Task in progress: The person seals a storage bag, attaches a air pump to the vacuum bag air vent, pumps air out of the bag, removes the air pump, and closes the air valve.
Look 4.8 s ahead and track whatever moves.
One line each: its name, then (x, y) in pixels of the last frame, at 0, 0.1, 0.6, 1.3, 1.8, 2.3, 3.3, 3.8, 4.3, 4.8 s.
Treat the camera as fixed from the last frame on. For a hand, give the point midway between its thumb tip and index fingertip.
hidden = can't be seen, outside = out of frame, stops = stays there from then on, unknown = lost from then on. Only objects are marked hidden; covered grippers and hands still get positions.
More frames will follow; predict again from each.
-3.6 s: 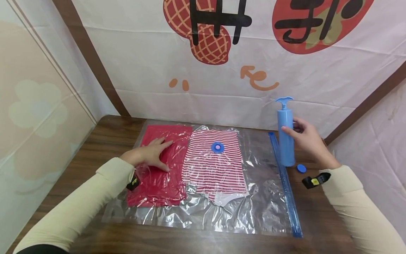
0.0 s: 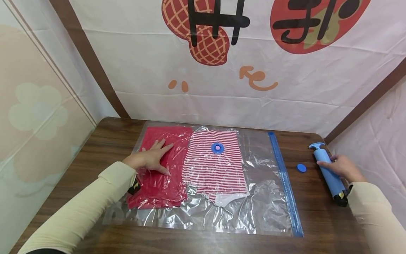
round blue valve cap: (302, 168) (302, 168) (302, 168) (302, 168) (302, 167) (302, 168) (301, 163) (291, 154) (271, 144) (246, 143)
right hand: (318, 161) (318, 161) (319, 160) (311, 150) (295, 165) (293, 169) (292, 164) (282, 155) (261, 145) (238, 144)

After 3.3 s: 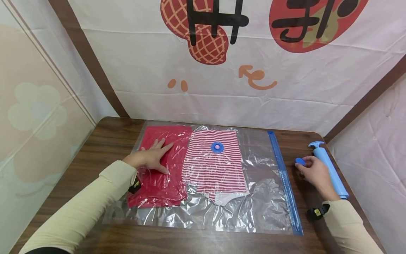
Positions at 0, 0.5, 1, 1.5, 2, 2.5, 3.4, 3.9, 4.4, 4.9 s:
round blue valve cap: (300, 162) (291, 153) (270, 143) (246, 142) (226, 143) (218, 146) stops
right hand: (292, 163) (282, 154) (261, 144) (237, 144) (217, 144) (210, 146) stops

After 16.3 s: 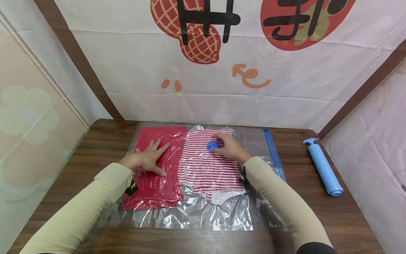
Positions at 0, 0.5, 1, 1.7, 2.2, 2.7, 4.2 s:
right hand: (203, 144) (203, 145) (203, 146) (203, 146) (206, 148) (204, 147) (228, 129)

